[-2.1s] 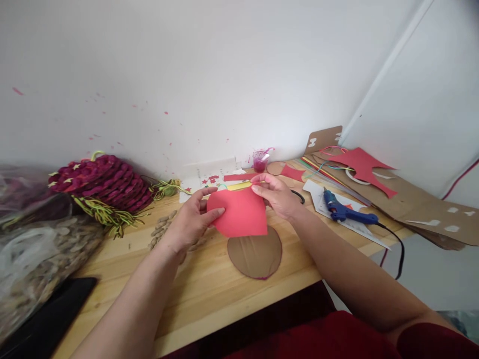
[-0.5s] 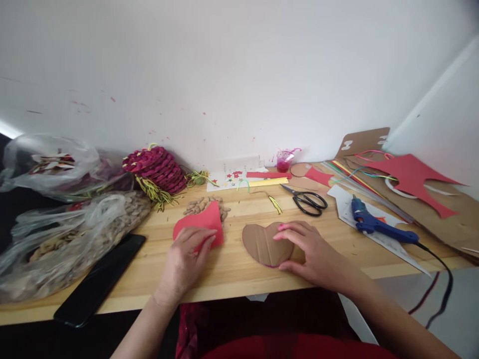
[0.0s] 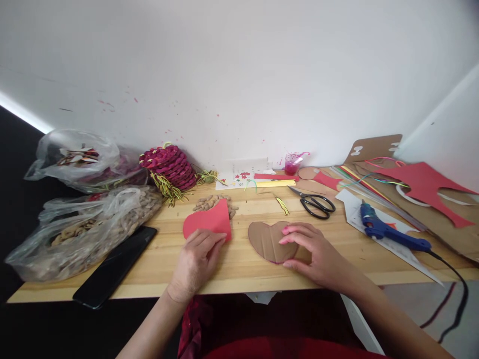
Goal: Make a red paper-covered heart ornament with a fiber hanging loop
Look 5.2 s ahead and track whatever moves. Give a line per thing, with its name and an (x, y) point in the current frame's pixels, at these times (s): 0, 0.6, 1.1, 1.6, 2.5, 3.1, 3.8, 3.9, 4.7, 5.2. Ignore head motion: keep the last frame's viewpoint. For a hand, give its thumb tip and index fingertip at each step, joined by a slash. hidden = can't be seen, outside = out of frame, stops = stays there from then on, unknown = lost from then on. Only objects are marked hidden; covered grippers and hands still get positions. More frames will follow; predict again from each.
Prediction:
green fiber loop: (252, 183) (252, 183) (252, 183) (252, 183) (252, 183) (250, 182) (257, 192) (256, 192) (251, 199) (243, 185)
left hand: (220, 242)/(226, 238) (220, 243)/(225, 239) (220, 242)/(226, 238) (221, 245)/(227, 239) (243, 188)/(244, 189) (238, 188)/(239, 184) (252, 191)/(250, 192) (254, 193)/(251, 195) (261, 202)/(253, 207) (251, 190)/(245, 195)
right hand: (285, 262)/(282, 245) (289, 262)/(283, 246) (289, 260)/(282, 245) (288, 267)/(284, 244) (281, 213)/(282, 216) (256, 183)/(256, 182) (254, 184)/(255, 185) (254, 185)/(255, 185) (250, 189)/(252, 191) (251, 187)/(252, 197)

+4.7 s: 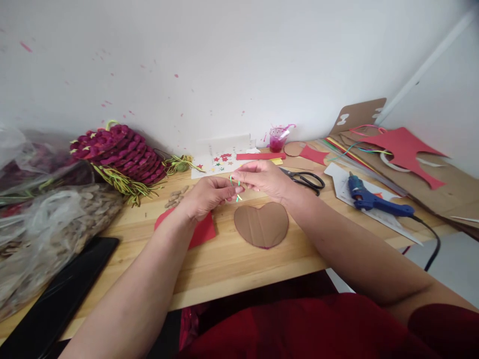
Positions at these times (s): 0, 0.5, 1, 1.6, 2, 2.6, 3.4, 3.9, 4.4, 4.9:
green fiber loop: (234, 186) (221, 170) (221, 171) (222, 168) (229, 167) (230, 169) (222, 167) (228, 166) stops
left hand: (246, 189)/(238, 195) (233, 176)/(227, 182) (233, 177)/(228, 181) (236, 178)/(229, 184) (233, 170)/(229, 183) (236, 182)/(234, 186) (237, 176)/(229, 179) (234, 173)/(228, 181) (239, 177)/(233, 179) (236, 176)/(232, 178)
right hand: (232, 175)/(235, 177) (232, 171)/(235, 183) (230, 181)/(229, 188) (228, 189)/(231, 192) (229, 187)/(234, 189) (232, 191)/(238, 193) (230, 182)/(233, 186) stops

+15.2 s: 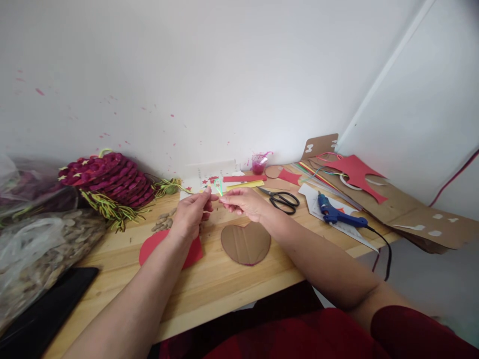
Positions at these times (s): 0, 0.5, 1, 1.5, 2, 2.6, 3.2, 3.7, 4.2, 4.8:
green fiber loop: (219, 188) (218, 188) (216, 190) (214, 191) (211, 191) (217, 198) (225, 208) (222, 204) (213, 192) (214, 193)
left hand: (216, 190)/(217, 198) (224, 196)/(221, 200) (225, 196)/(220, 201) (225, 195)/(220, 201) (225, 197)/(219, 201) (228, 202)/(221, 210) (231, 208)/(225, 217) (230, 205)/(224, 212) (223, 198)/(218, 205) (224, 200)/(218, 208)
right hand: (219, 199)/(225, 204) (219, 202)/(224, 205) (220, 206)/(222, 207) (220, 206)/(222, 208) (217, 205)/(222, 207) (218, 200)/(220, 202) (217, 202)/(226, 201) (219, 194)/(222, 195) (216, 208)/(220, 209) (216, 210)/(221, 212)

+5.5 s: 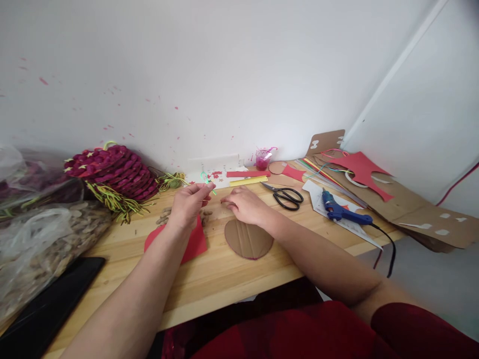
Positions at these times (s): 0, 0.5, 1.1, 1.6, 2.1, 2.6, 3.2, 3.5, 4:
green fiber loop: (207, 181) (208, 181) (211, 182) (218, 188) (231, 198) (231, 200) (233, 202) stops
blue hot glue gun: (341, 211) (341, 211) (341, 211) (341, 211) (341, 211) (335, 204) (340, 209) (372, 203) (326, 224)
left hand: (217, 184)/(211, 190) (218, 184)/(213, 192) (221, 186)/(215, 193) (227, 194)/(222, 199) (239, 206)/(230, 210) (239, 212)/(230, 214) (240, 210)/(231, 215) (240, 214)/(231, 217) (240, 216)/(230, 220)
right hand: (229, 204)/(221, 203) (233, 202)/(221, 203) (234, 202)/(220, 197) (245, 200)/(242, 203) (267, 257)/(265, 222) (321, 218)/(311, 200) (352, 220)/(339, 199) (360, 218)/(356, 209) (317, 237)/(310, 236)

